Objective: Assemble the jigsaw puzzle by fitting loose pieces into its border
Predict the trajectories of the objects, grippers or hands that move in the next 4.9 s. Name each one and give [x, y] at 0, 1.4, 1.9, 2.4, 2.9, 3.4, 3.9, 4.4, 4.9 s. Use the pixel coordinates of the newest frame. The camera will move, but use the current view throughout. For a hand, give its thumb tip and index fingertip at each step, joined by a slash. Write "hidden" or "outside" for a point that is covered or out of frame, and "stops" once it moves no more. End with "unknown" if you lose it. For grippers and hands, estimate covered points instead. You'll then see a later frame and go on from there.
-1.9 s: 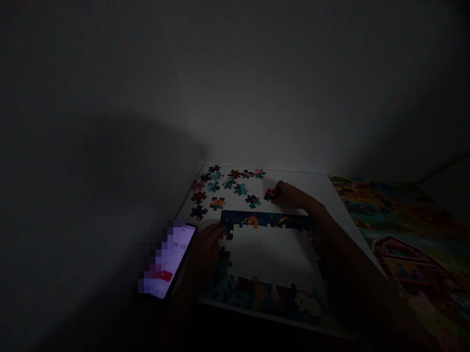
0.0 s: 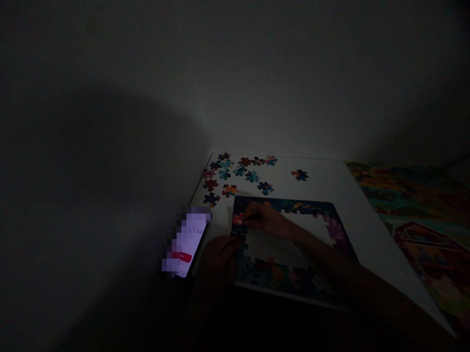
right hand: [242, 224]/[248, 220] [243, 224]/[243, 221] [243, 223]/[242, 221] [242, 227]/[239, 222] [241, 229]/[238, 223] [241, 221]/[239, 214] [242, 224]/[239, 217] [241, 225]/[238, 216] [241, 226]/[236, 213]

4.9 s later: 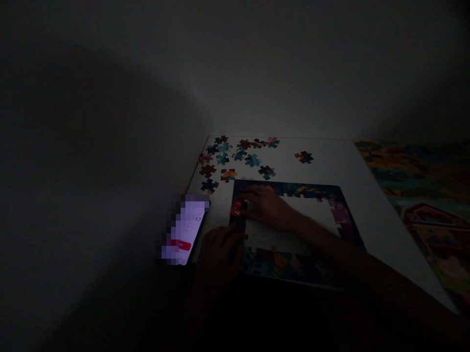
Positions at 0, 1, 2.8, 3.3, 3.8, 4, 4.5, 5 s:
left hand: [236, 243]/[243, 234] [235, 243]/[242, 235] [238, 213]/[242, 204] [239, 210]/[242, 203] [241, 215]/[244, 204] [239, 214]/[242, 204] [246, 217]/[244, 202] [232, 214]/[238, 202]
right hand: [241, 213]/[236, 200] [243, 202]/[238, 199] [290, 234]/[258, 229] unknown

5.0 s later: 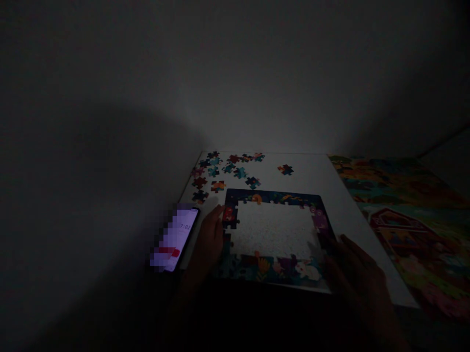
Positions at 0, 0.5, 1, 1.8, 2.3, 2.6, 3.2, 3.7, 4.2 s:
left hand: [220, 221]/[225, 210] [228, 272]/[220, 237] [230, 272]/[226, 244] [229, 264]/[228, 239] [228, 261]/[228, 237] [227, 254]/[229, 237] [242, 242]/[237, 217] [247, 246]/[241, 219] [253, 250]/[243, 219]
right hand: [328, 261]/[326, 241] [238, 242]/[232, 233] [234, 238]/[232, 235] [238, 234]/[234, 232] [236, 238]/[229, 229] [259, 254]/[249, 244] [327, 257]/[330, 233] [327, 264]/[332, 235] [321, 265]/[336, 233]

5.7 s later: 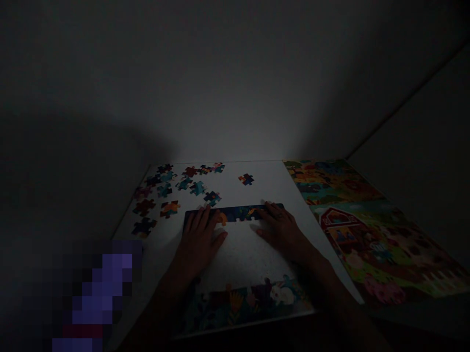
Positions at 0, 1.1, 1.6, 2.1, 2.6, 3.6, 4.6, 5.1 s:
left hand: [224, 231]/[218, 211] [198, 251]/[195, 230] [185, 254]/[195, 231] [185, 250]/[193, 230] [188, 248]/[194, 231] [185, 247]/[193, 230] [157, 258]/[171, 237] [163, 249]/[176, 237]
right hand: [257, 229]/[255, 209] [245, 219]/[243, 205] [213, 197]/[211, 193] [217, 186]/[215, 187] [217, 187]/[215, 186] [219, 182]/[217, 182] [222, 179]/[220, 178] [251, 166]/[250, 165]

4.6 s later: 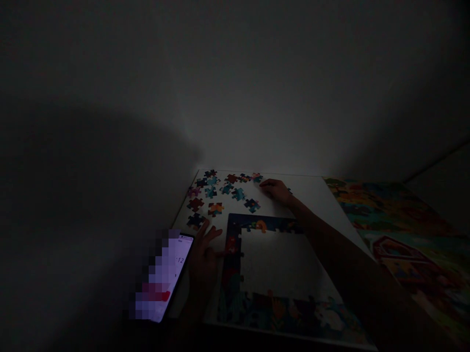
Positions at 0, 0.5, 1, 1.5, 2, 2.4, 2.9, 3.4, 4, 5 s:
left hand: [209, 249]/[221, 233] [214, 242]/[223, 234] [225, 241]/[229, 233] [228, 206]/[228, 196] [229, 196]/[226, 189] [235, 197]/[234, 191] [235, 198]/[236, 191] [229, 195]/[234, 187] [227, 194]/[234, 186] [235, 196]/[234, 189]
right hand: [263, 188]/[260, 187] [293, 179]/[291, 178] [300, 186]/[297, 186] stops

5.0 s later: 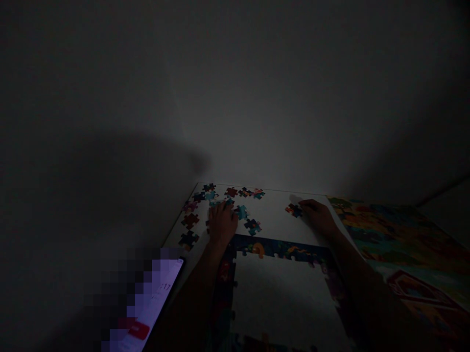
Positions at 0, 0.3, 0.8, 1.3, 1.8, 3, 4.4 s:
left hand: [233, 213]/[233, 205] [233, 214]/[232, 205] [233, 214]/[232, 205] [234, 214]/[232, 205] [233, 214]/[232, 204] [250, 223]/[251, 217] [248, 224]/[248, 219]

